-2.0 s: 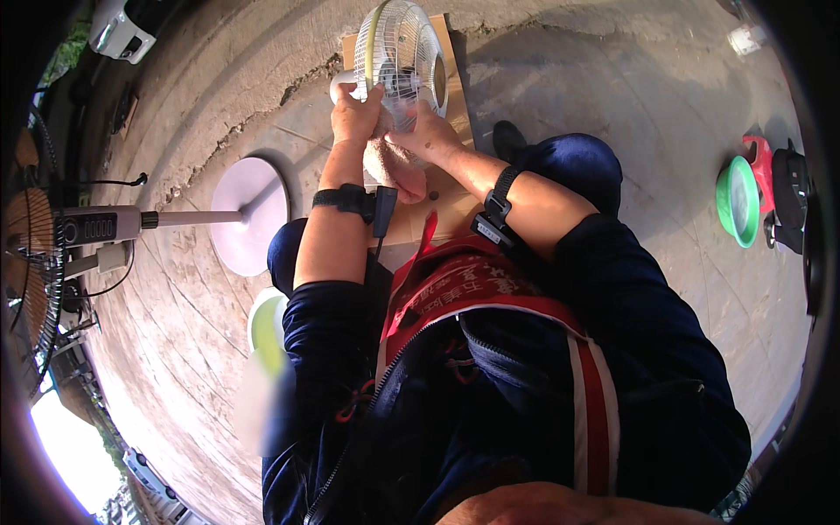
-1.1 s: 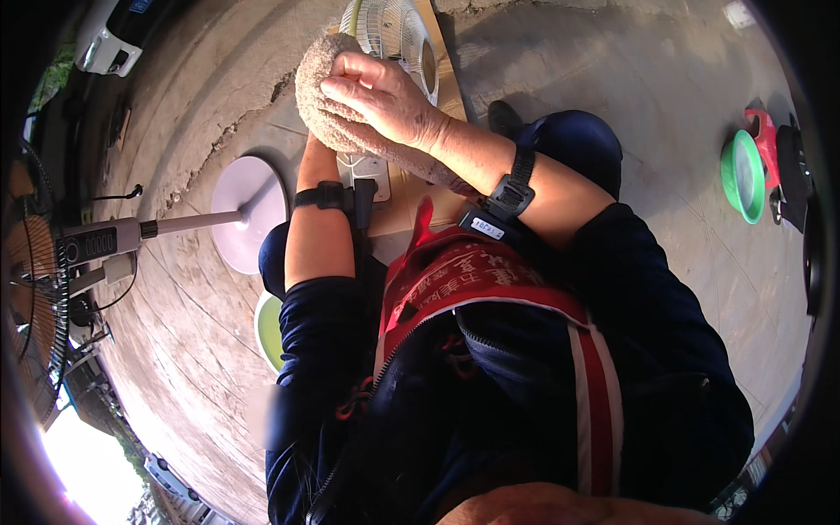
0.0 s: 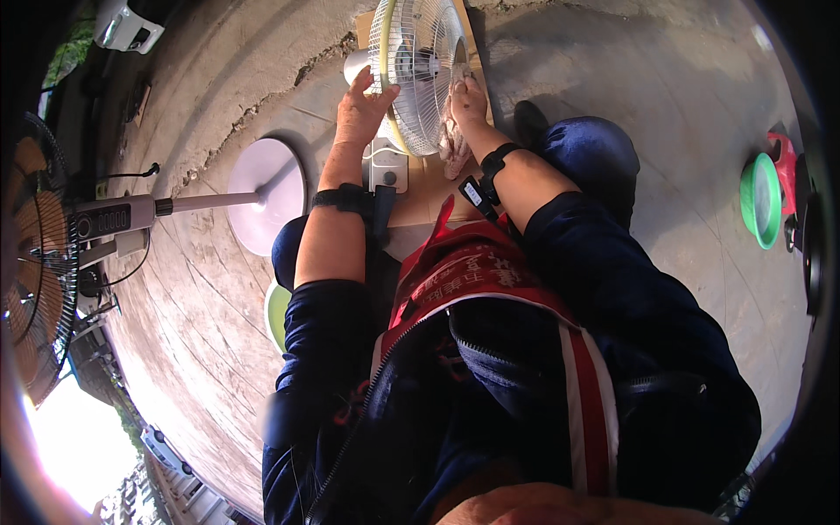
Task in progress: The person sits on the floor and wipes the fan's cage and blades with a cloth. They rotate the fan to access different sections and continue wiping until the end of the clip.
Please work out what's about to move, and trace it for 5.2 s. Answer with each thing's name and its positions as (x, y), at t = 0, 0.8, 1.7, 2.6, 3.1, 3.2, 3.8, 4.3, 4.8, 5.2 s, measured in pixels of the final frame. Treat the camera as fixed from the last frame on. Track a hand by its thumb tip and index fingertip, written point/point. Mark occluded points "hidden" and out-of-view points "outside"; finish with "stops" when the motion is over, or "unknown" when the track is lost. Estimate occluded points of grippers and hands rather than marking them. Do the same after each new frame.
white table fan with yellow rim: (404, 79) (405, 78) (411, 84) (427, 87) (424, 89) (422, 83) (418, 71) (385, 77) (377, 99) (391, 98)
beige cleaning cloth: (454, 134) (446, 125) (427, 57) (476, 89) (443, 35) (446, 35) (455, 135) (449, 128) (434, 171) (465, 156)
left hand: (398, 90)/(367, 69) (399, 92)/(368, 69) (408, 100)/(378, 76) (423, 114)/(391, 85) (416, 109)/(385, 84) (414, 101)/(381, 83) (411, 47)/(361, 42) (334, 59)/(321, 57) (329, 61)/(317, 66) (314, 77)/(314, 80)
right hand: (456, 79)/(451, 79) (445, 64)/(445, 59) (414, 40)/(425, 26) (483, 54)/(484, 54) (436, 44)/(447, 30) (444, 45)/(452, 32) (458, 92)/(456, 95) (468, 95)/(465, 100) (442, 123)/(431, 148) (467, 102)/(452, 127)

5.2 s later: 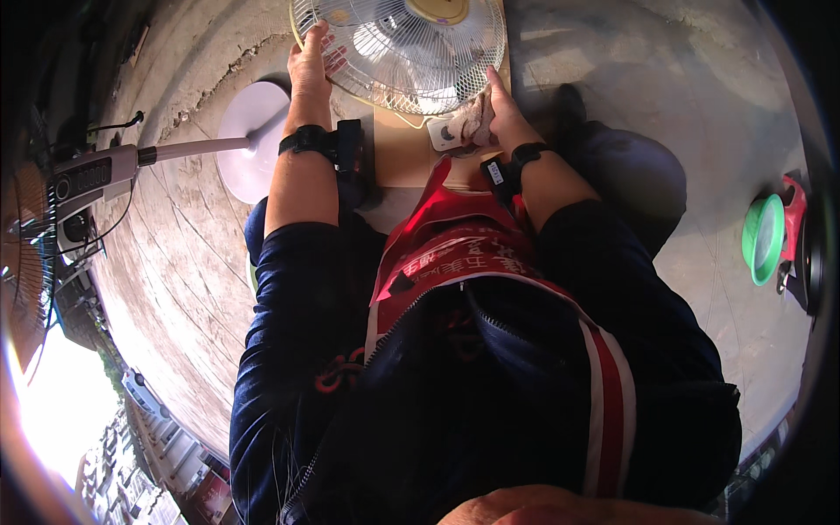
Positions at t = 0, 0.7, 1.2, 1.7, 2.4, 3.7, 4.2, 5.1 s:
white table fan with yellow rim: (404, 52) (419, 66) (367, 51) (358, 58) (375, 58) (395, 62) (358, 81) (423, 61)
beige cleaning cloth: (475, 123) (492, 118) (485, 79) outside (441, 1) (515, 61) (479, 45) outside
left hand: (320, 22)/(320, 25) (351, 44)/(329, 48) (393, 46)/(343, 64) (413, 34)/(358, 50) (438, 38)/(369, 43) (303, 77)/(307, 62) (256, 134)/(279, 110) (359, 108)/(380, 92)
right hand: (487, 68)/(466, 91) (493, 71)/(485, 80) (447, 2)/outside outside (373, 2)/outside (495, 15)/(513, 25) outside/(452, 11) outside

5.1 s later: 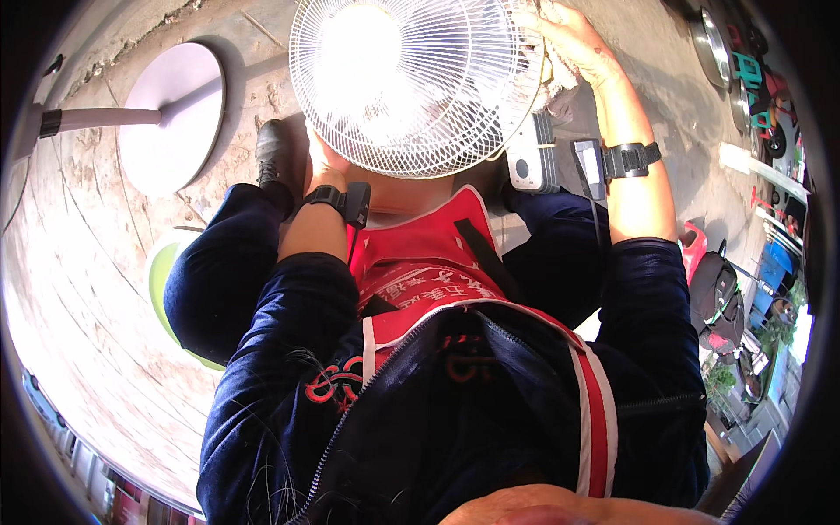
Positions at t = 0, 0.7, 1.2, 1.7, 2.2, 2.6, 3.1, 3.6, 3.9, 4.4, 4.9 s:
white table fan with yellow rim: (423, 79) (460, 99) (445, 102) (423, 83) (413, 100) (433, 115) (414, 130) (427, 115) (414, 113) (417, 123) (415, 107)
beige cleaning cloth: (556, 63) (555, 110) (533, 104) (506, 110) (493, 127) (489, 148) (481, 122) (479, 89) (477, 64) hidden hidden
left hand: (315, 106)/(341, 91) (360, 96)/(396, 98) (354, 89)/(386, 87) (351, 61)/(376, 62) (341, 72)/(337, 90) (424, 97)/(398, 25) (422, 100)/(408, 17) (408, 94)/(401, 7) (394, 89)/(377, 4) (384, 92)/(355, 0) (416, 112)/(417, 98)
right hand: (520, 20)/(509, 6) (529, 82)/(544, 75) (511, 93)/(524, 76) (481, 98)/(507, 84) (469, 99)/(498, 87) (478, 70)/(490, 58) (468, 31)/(460, 25) unknown

